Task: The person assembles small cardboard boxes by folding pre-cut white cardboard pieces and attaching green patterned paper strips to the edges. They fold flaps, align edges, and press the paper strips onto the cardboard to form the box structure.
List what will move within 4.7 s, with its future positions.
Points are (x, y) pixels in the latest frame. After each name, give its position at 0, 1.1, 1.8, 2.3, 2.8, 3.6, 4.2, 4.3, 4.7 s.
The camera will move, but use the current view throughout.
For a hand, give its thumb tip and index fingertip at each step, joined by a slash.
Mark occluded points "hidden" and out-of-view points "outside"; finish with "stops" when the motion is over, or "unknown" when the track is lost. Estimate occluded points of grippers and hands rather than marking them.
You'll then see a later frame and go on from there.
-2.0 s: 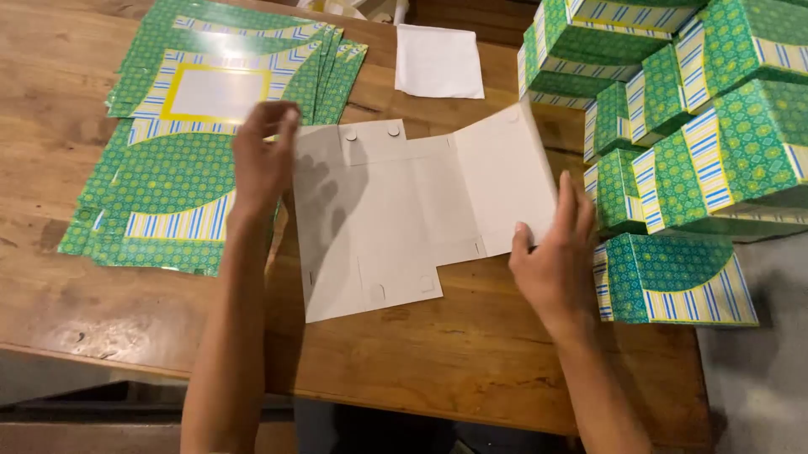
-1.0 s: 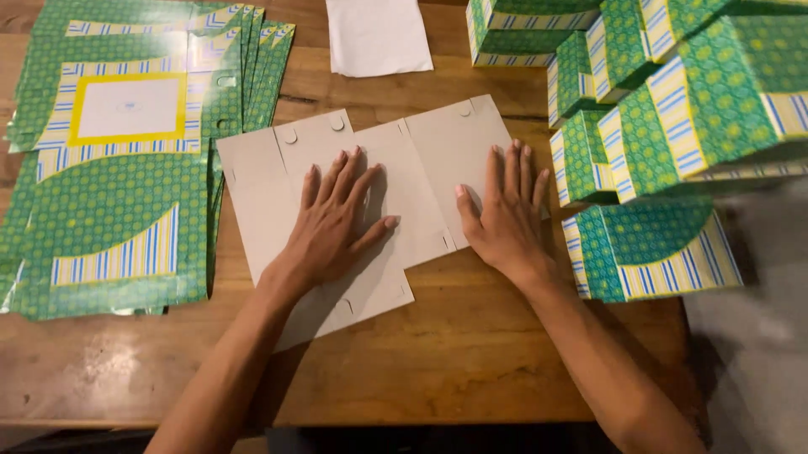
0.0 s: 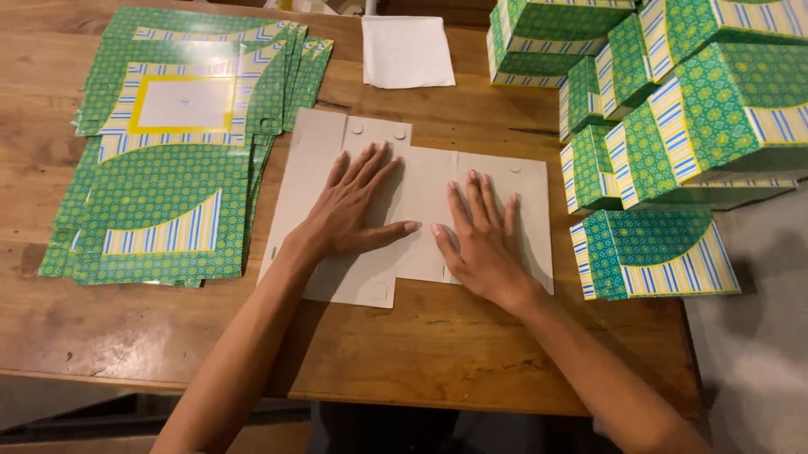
flat cardboard box blank, white inside and green patterned outside: (398, 212) (402, 212) (404, 212) (402, 213) (364, 244) (336, 236) (332, 233) stops
left hand: (414, 235)/(402, 161) (369, 182)/(339, 148) (338, 188)/(274, 145) (306, 170)/(279, 132) (305, 164)/(264, 116) (419, 303)/(416, 198) (451, 260)/(442, 187) (447, 263)/(443, 195) (442, 272)/(446, 204)
right hand: (435, 226)/(449, 186) (435, 229)/(429, 189) (466, 197)/(505, 164) (467, 197)/(505, 163) (452, 211)/(461, 161) (489, 184)/(486, 159) (455, 212)/(450, 188) (458, 207)/(458, 184) (455, 196)/(465, 170)

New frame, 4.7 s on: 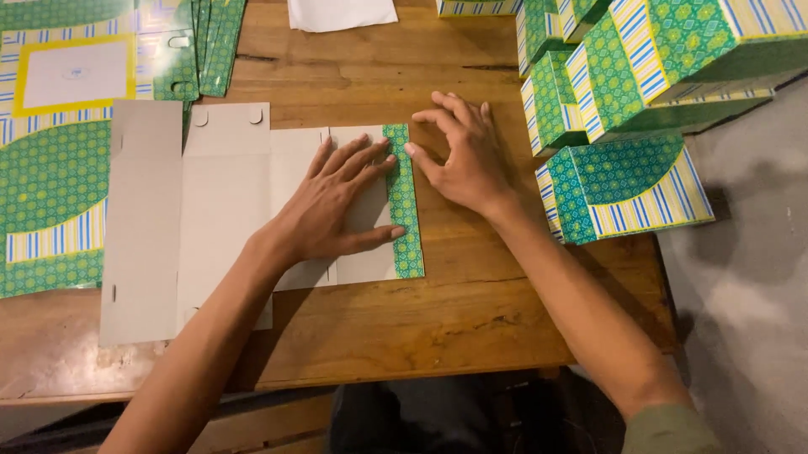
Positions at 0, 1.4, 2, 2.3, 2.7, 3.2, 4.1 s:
right hand: (408, 150)/(416, 119) (400, 255)/(397, 126) (404, 162)/(405, 120) (407, 151)/(407, 121) (397, 211)/(410, 114) (397, 261)/(403, 125) (409, 156)/(416, 126)

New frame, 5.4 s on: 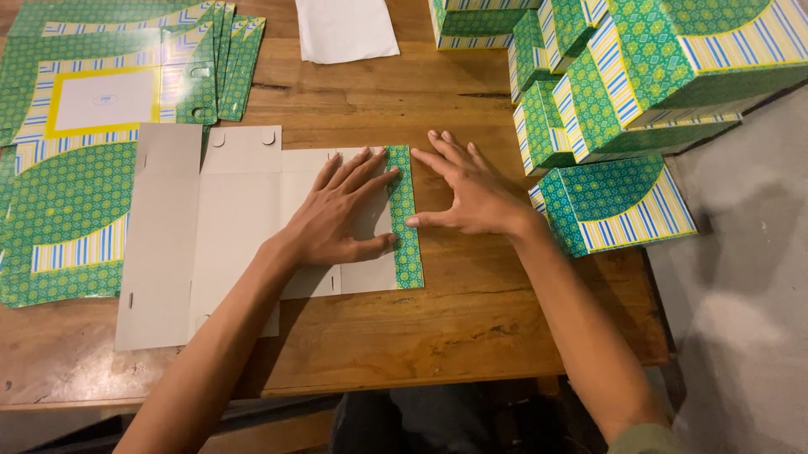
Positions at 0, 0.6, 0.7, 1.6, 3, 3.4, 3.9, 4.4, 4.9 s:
flat cardboard box blank, white inside and green patterned outside: (279, 226) (280, 226) (281, 224) (309, 199) (289, 188) (262, 200) (263, 197) (267, 205) (267, 205)
left hand: (392, 247)/(399, 173) (391, 244)/(390, 155) (387, 231)/(381, 147) (197, 129)/(235, 105) (190, 150)/(153, 110) (365, 201)/(350, 153) (394, 239)/(393, 179) (396, 236)/(393, 204) (394, 222)/(394, 178)
right hand: (407, 227)/(409, 149) (404, 193)/(406, 153) (398, 198)/(397, 156) (484, 126)/(491, 120) (432, 177)/(438, 143) (420, 171)/(407, 166) (404, 190)/(403, 165) (408, 173)/(419, 139) (398, 222)/(419, 143)

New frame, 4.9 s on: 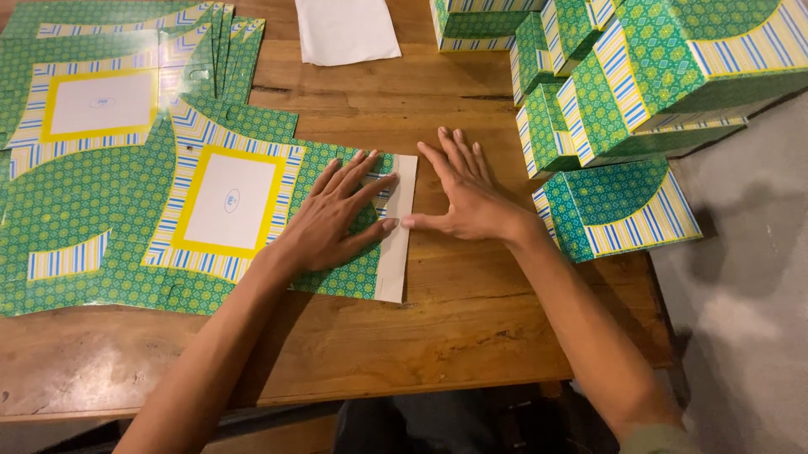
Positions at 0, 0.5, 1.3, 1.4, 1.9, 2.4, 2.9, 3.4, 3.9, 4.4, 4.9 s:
left hand: (396, 227)/(395, 182) (395, 228)/(396, 181) (394, 225)/(395, 180) (394, 226)/(395, 181) (395, 226)/(396, 179) (395, 227)/(396, 180) (396, 226)/(393, 180) (377, 214)/(368, 163) (376, 213)/(369, 163) (375, 213)/(370, 162) (372, 208)/(365, 157)
right hand: (400, 227)/(420, 147) (391, 282)/(414, 141) (410, 178)/(432, 126) (409, 181)/(431, 127) (399, 257)/(428, 133) (393, 278)/(408, 148) (408, 183)/(427, 133) (407, 200)/(419, 142) (399, 275)/(374, 198) (414, 201)/(404, 156) (424, 217)/(416, 211)

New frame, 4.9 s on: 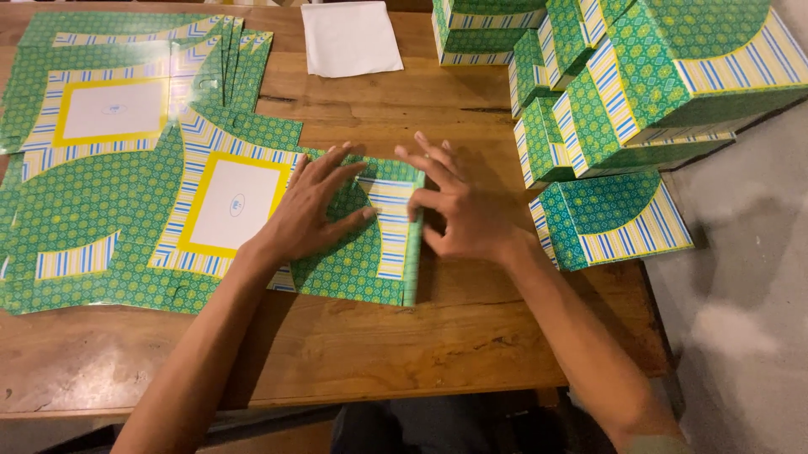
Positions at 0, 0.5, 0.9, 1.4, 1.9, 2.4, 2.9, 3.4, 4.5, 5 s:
flat cardboard box blank, white inside and green patterned outside: (270, 212) (292, 206) (315, 134) (301, 151) (294, 159) (311, 153) (264, 185) (273, 176) (266, 186) (264, 189)
left hand: (373, 215)/(367, 165) (170, 110)/(171, 104) (79, 100)/(164, 100) (165, 143)/(170, 143) (167, 134)/(152, 109) (188, 130)/(172, 103) (171, 106)/(172, 106) (346, 203)/(332, 137) (359, 277)/(364, 175) (365, 280)/(347, 158)
right hand: (423, 224)/(416, 218) (441, 186)/(445, 165) (461, 168)/(460, 172) (448, 173)/(445, 147) (427, 174)/(435, 157) (446, 161)/(465, 139) (409, 216)/(419, 223) (397, 248)/(417, 257) (368, 281)/(364, 234) (366, 292)/(351, 220)

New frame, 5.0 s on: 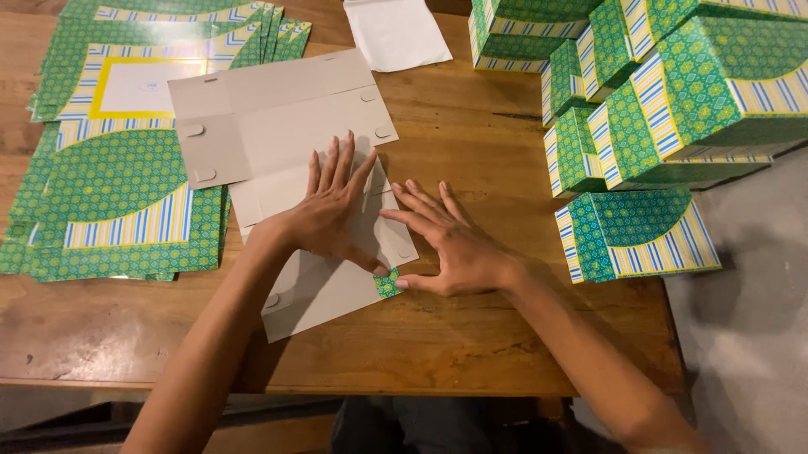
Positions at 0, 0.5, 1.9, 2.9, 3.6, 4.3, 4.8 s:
left hand: (389, 276)/(379, 153) (385, 278)/(371, 156) (381, 284)/(371, 155) (380, 287)/(370, 156) (382, 285)/(370, 158) (282, 352)/(252, 315) (302, 362)/(274, 332)
right hand: (392, 287)/(381, 214) (386, 276)/(380, 210) (393, 292)/(384, 207) (396, 314)/(382, 211) (387, 272)/(382, 214) (403, 292)/(348, 256) (402, 288)/(352, 260)

